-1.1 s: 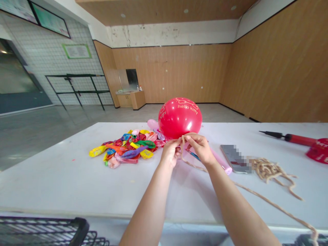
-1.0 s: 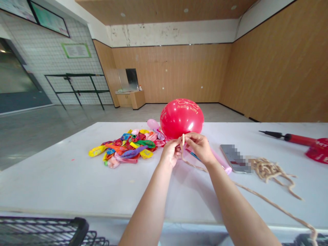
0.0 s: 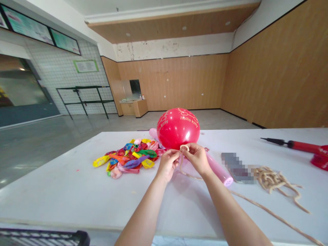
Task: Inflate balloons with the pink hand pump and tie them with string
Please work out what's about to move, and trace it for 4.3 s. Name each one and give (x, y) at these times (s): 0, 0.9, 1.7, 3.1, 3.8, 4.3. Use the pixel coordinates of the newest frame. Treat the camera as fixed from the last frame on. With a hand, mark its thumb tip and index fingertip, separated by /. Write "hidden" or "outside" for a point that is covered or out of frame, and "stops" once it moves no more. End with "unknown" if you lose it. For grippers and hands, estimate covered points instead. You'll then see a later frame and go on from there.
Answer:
right hand: (181, 150)/(182, 151) (179, 155)/(181, 157) (179, 153)/(182, 155) (180, 155)/(181, 155) (183, 154)/(186, 155) (180, 156)/(181, 155)

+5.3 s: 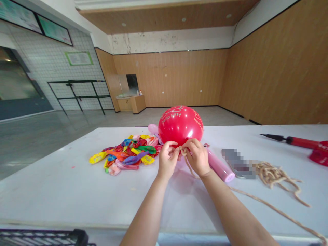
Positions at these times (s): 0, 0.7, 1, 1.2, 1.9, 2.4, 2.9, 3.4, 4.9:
red Hello Kitty balloon: (180, 125) (170, 125) (174, 126) (180, 125) (175, 126) (177, 125) (182, 126) (181, 124) (180, 122)
long beige string: (238, 191) (238, 192) (238, 192) (238, 192) (238, 192) (238, 192) (241, 193) (216, 185) (210, 192)
blue craft knife: hidden hidden hidden hidden hidden hidden (209, 169) (202, 164) (187, 150)
left hand: (181, 148)/(180, 146) (175, 147)/(174, 148) (178, 150)/(179, 146) (178, 150)/(181, 149) (174, 146)/(172, 147) (173, 147)/(171, 147) (179, 149)/(180, 154) (178, 150)/(174, 149) (172, 148)/(170, 149)
right hand: (185, 148)/(182, 150) (185, 150)/(182, 150) (182, 149)/(183, 149) (182, 149)/(183, 149) (181, 149)/(181, 152) (178, 149)/(179, 153) (174, 158)/(175, 158) (201, 155)/(197, 154) (186, 150)/(185, 155)

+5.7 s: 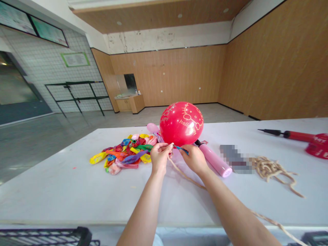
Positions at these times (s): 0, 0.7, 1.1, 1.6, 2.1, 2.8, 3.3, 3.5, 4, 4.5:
red Hello Kitty balloon: (181, 124) (172, 123) (172, 123) (177, 123) (179, 123) (180, 107) (180, 107) hidden hidden hidden
long beige string: (203, 187) (203, 189) (201, 188) (209, 192) (209, 192) (209, 192) (209, 192) (209, 192) (197, 190) (177, 163)
blue craft knife: (181, 149) (183, 149) (182, 148) (191, 141) (177, 140) (187, 141) (209, 146) (210, 149) (212, 159) (212, 159)
left hand: (174, 144)/(168, 145) (180, 147)/(178, 142) (177, 145)/(177, 149) (178, 152)/(181, 152) (177, 156)/(183, 151) (177, 154)/(180, 155) (175, 152)/(177, 151) (175, 152)/(176, 152) (172, 145)/(171, 145) (153, 147)/(156, 146)
right hand: (180, 150)/(178, 151) (181, 149)/(178, 151) (182, 148)/(180, 150) (186, 142)/(185, 147) (178, 142)/(179, 147) (186, 142)/(188, 147) (215, 147)/(210, 144) (212, 143)/(210, 140) (180, 156)/(180, 159) (179, 159)/(177, 162)

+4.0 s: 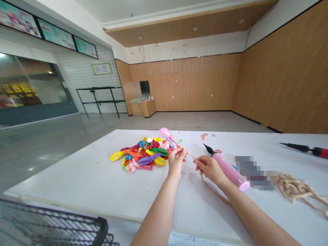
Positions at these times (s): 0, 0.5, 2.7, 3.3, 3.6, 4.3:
long beige string: (216, 193) (196, 166) (193, 183) stops
pink hand pump: (228, 169) (228, 169) (217, 179) (217, 188) (213, 185) (207, 187)
purple balloon: (148, 160) (148, 160) hidden (179, 151) (181, 150) (178, 146)
left hand: (187, 149)/(185, 150) (167, 150)/(170, 149) unknown
right hand: (194, 161)/(193, 165) (193, 164)/(190, 167) (216, 183)/(207, 163) (219, 194)/(206, 172) (214, 192)/(204, 169) (204, 189)/(198, 171)

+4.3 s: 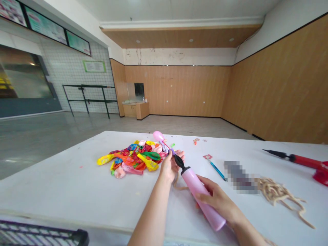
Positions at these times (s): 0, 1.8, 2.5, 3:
pink hand pump: (199, 193) (202, 189) (192, 184) (193, 185)
purple balloon: (172, 151) (179, 145) (166, 146) (165, 146)
left hand: (173, 151)/(179, 152) (180, 145)/(182, 149) (168, 148)/(172, 146) (171, 144)/(171, 149)
right hand: (196, 195)/(191, 177) (196, 188)/(192, 172) (196, 194)/(189, 180) (196, 198)/(191, 178)

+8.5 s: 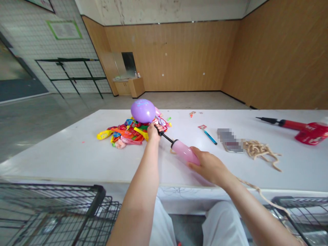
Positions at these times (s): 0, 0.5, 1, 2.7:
pink hand pump: (183, 151) (181, 151) (170, 144) (170, 145)
right hand: (190, 163)/(190, 152) (188, 165)/(189, 150) (173, 153)/(177, 143) (174, 156)/(177, 143)

